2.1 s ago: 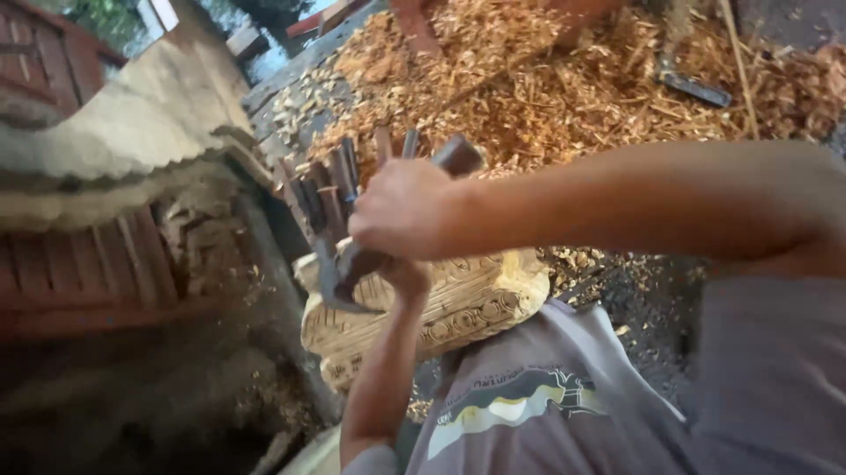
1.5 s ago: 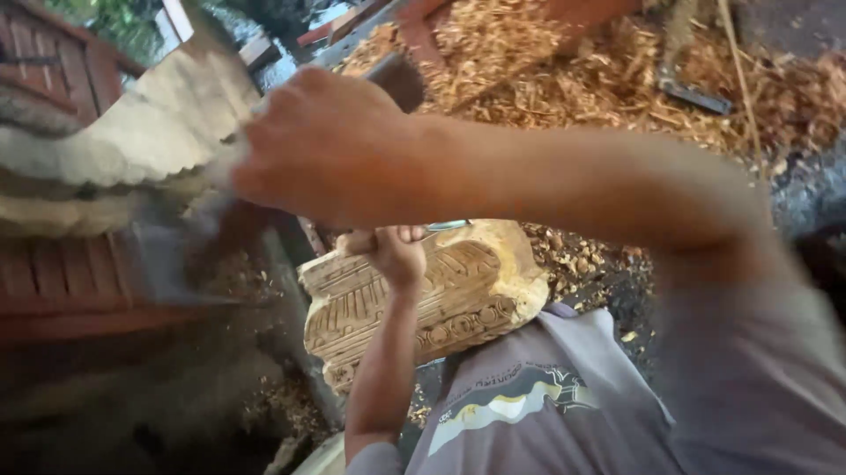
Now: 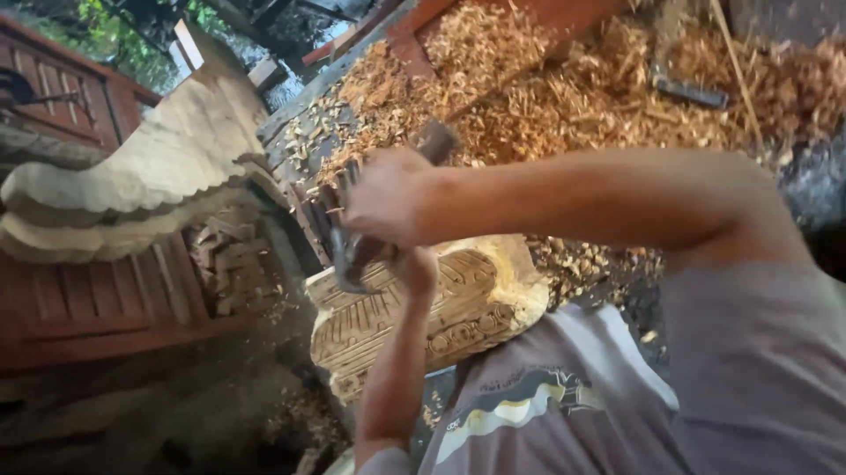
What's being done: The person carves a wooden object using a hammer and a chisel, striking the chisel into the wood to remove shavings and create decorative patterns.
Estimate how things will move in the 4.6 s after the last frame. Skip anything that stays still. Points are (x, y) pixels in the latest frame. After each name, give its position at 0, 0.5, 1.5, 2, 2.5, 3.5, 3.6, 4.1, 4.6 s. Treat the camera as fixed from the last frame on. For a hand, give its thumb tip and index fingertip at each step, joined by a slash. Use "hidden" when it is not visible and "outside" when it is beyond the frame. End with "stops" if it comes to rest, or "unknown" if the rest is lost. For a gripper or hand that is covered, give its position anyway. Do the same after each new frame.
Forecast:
claw hammer with dark wooden handle: (379, 227) (444, 206) hidden hidden hidden (392, 199) (437, 187) (361, 114) (266, 79)
narrow chisel with brown wooden handle: hidden hidden (446, 172) (438, 179) (437, 177) (451, 219) (467, 217) (457, 203) (457, 205)
left hand: (406, 229)/(403, 235) (446, 217)/(442, 226) (465, 155)/(476, 169) (460, 169)/(458, 181) (445, 147)/(450, 158) (450, 190)/(457, 201) (460, 189)/(459, 195) (449, 178)/(446, 193) (449, 182)/(444, 191)
right hand: (399, 241)/(387, 231) (462, 203)/(463, 198) (493, 259)/(494, 239) unknown

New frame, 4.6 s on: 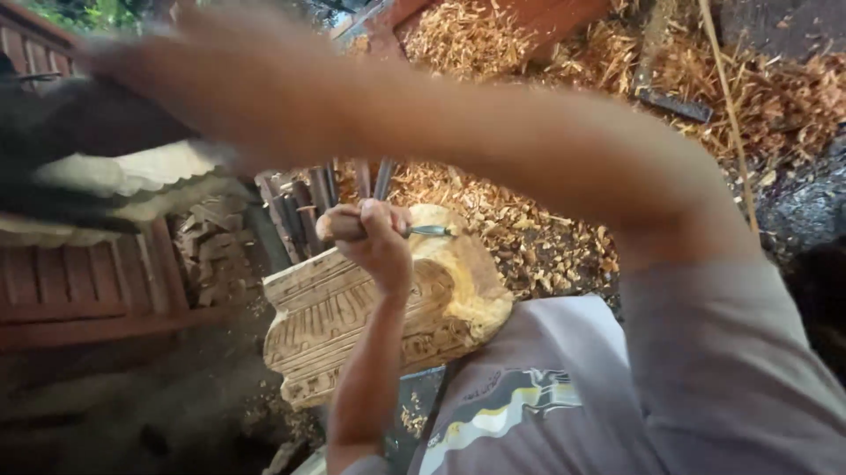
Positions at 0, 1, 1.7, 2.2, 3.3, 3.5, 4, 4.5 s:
claw hammer with dark wooden handle: (126, 112) (209, 235) (319, 223) (362, 174) (320, 253) (161, 302) (328, 233) (301, 196)
narrow chisel with brown wooden handle: (379, 226) (348, 257) (364, 246) (375, 238) hidden hidden hidden (372, 245)
left hand: (372, 202)/(367, 211) (340, 239)/(333, 250) (345, 227)/(364, 242) (370, 218)/(376, 233) (355, 240)/(365, 252) (353, 238)/(365, 253) (354, 218)/(350, 223) (364, 219)/(364, 233)
right hand: (222, 138)/(213, 127) (248, 201)/(249, 187) (328, 240)/(300, 233) (363, 185)/(350, 194) (347, 236)/(314, 242) (286, 253)/(257, 241) (333, 237)/(334, 213) (334, 184)/(315, 178)

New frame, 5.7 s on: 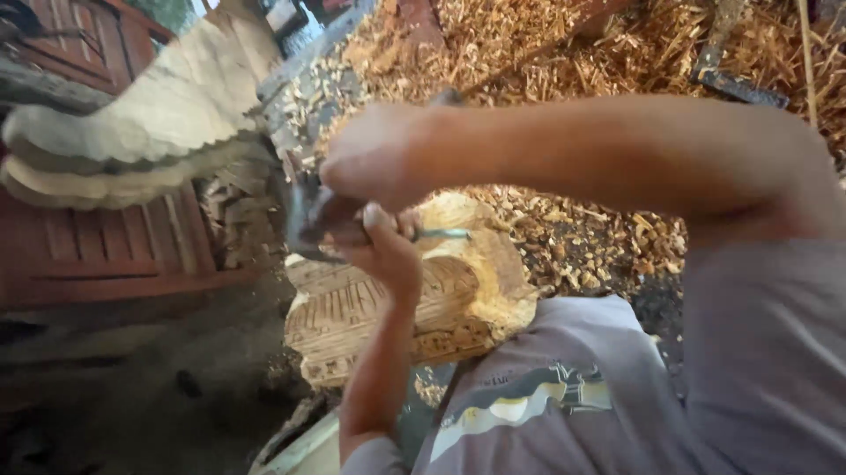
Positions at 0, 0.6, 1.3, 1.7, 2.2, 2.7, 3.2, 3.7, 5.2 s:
claw hammer with dark wooden handle: (346, 198) (213, 79) (376, 140) (436, 155) (316, 170) (419, 200) (399, 162) (527, 125) (418, 236)
narrow chisel with brown wooden handle: (399, 234) (399, 219) (419, 230) (462, 229) (408, 235) (434, 224) (438, 226) (474, 259) hidden
left hand: (374, 207)/(360, 217) (390, 192)/(378, 201) (423, 199)/(414, 212) (459, 204)/(450, 212) (402, 204)/(383, 209) (426, 192)/(424, 208) (433, 199)/(429, 214) (495, 241)/(485, 243) (418, 255)/(416, 269)
right hand: (333, 169)/(332, 162) (285, 101)/(284, 91) (388, 152)/(400, 141) (458, 155)/(444, 156) (376, 150)/(376, 144) (407, 169)/(401, 155) (426, 170)/(420, 160) (528, 168)/(527, 146) (399, 260)/(380, 243)

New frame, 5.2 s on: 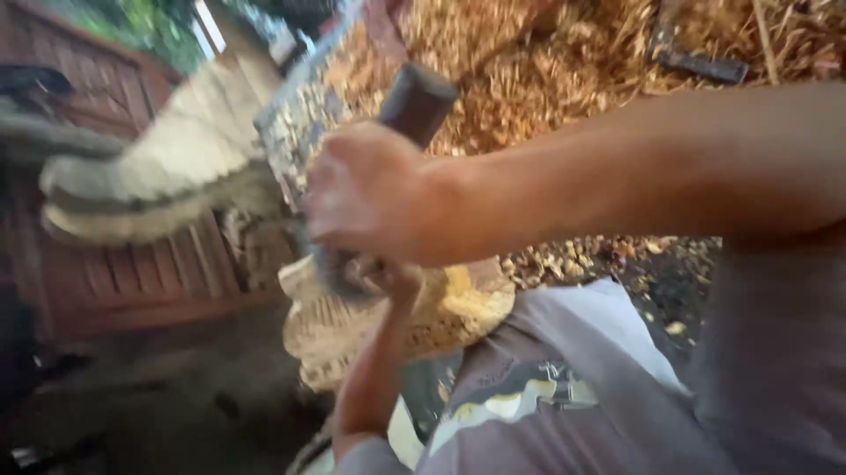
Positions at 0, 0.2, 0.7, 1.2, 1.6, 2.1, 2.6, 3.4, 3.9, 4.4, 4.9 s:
claw hammer with dark wooden handle: (370, 205) (189, 256) (383, 229) (403, 154) (403, 151) (234, 134) (331, 133) (358, 129) (323, 147) (408, 194) (439, 141)
narrow chisel with brown wooden handle: hidden hidden hidden (353, 284) (381, 132) (391, 123) (387, 152) (389, 166) (441, 189) (453, 210) (477, 250)
left hand: (395, 233)/(395, 246) (386, 231)/(388, 246) (398, 227)/(399, 234) (396, 190)/(399, 209) (383, 189)/(378, 194) (381, 182)/(365, 183) (396, 187)/(385, 193) (414, 182)/(399, 183) (400, 208)/(384, 212) (419, 201)/(396, 184) (436, 174)/(427, 173)
right hand: (356, 229)/(335, 215) (276, 225)/(265, 207) (375, 228)/(351, 221) (419, 152)/(406, 144) (410, 114)/(396, 113) (295, 97)/(247, 80) (360, 124)/(349, 119) (400, 129)/(395, 116) (380, 119)/(362, 104) (419, 141)/(404, 129) (472, 128)/(464, 125)

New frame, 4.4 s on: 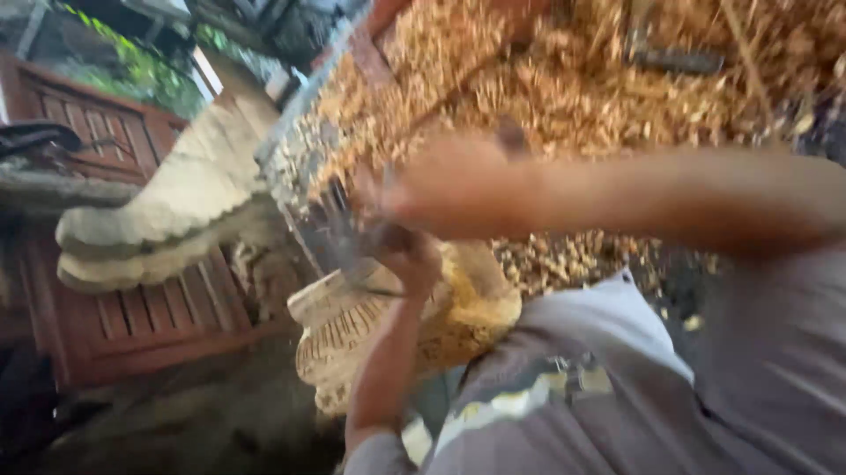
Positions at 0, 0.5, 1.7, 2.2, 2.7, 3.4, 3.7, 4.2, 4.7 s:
claw hammer with dark wooden handle: (403, 222) (429, 168) (586, 181) (586, 181) (586, 181) (550, 197) (542, 172) (449, 183) (244, 240)
narrow chisel with brown wooden handle: (414, 233) (420, 272) (289, 180) (301, 188) (312, 196) (312, 196) (312, 196) (312, 196) hidden
wide chisel with dark handle: hidden hidden hidden hidden hidden (258, 228) (344, 230) (344, 248) (367, 249)
left hand: (416, 228)/(391, 214) (429, 200)/(420, 200) (365, 186)/(343, 173) unknown
right hand: (404, 170)/(388, 160) (456, 152)/(448, 150) (660, 282)/(619, 287) (580, 221)/(597, 259) (517, 296)/(513, 296) (547, 209)/(545, 185) (530, 192)/(530, 169) (444, 190)/(447, 176) (267, 227)/(255, 214)

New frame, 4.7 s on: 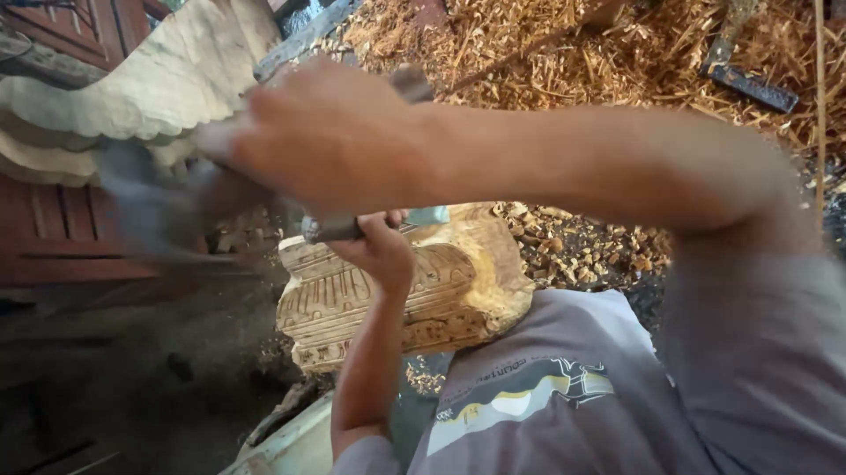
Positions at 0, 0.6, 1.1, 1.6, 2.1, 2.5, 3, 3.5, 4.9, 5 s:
claw hammer with dark wooden handle: (245, 182) (198, 160) (342, 195) (308, 150) (156, 134) (140, 148) (394, 188) (393, 128) (376, 141) (317, 101)
wide chisel with dark handle: (377, 223) (382, 223) (377, 213) (398, 216) (401, 205) (405, 204) (421, 199) (421, 202) (412, 189) (408, 188)
left hand: (369, 205)/(349, 200) (373, 199)/(356, 205) (377, 197)/(360, 192) (390, 196)/(381, 205) (401, 180)/(397, 191) (402, 178)/(409, 195) (412, 170)/(414, 186) (429, 172)/(427, 182) (403, 163)/(395, 168) (405, 166)/(397, 174)
right hand: (278, 176)/(267, 156) (227, 153)/(193, 136) (333, 196)/(311, 184) (334, 183)/(305, 160) (281, 143)/(262, 111) (297, 162)/(284, 140) (416, 175)/(411, 159) (419, 141)/(414, 132) (385, 170)/(378, 153) (345, 130)/(336, 106)

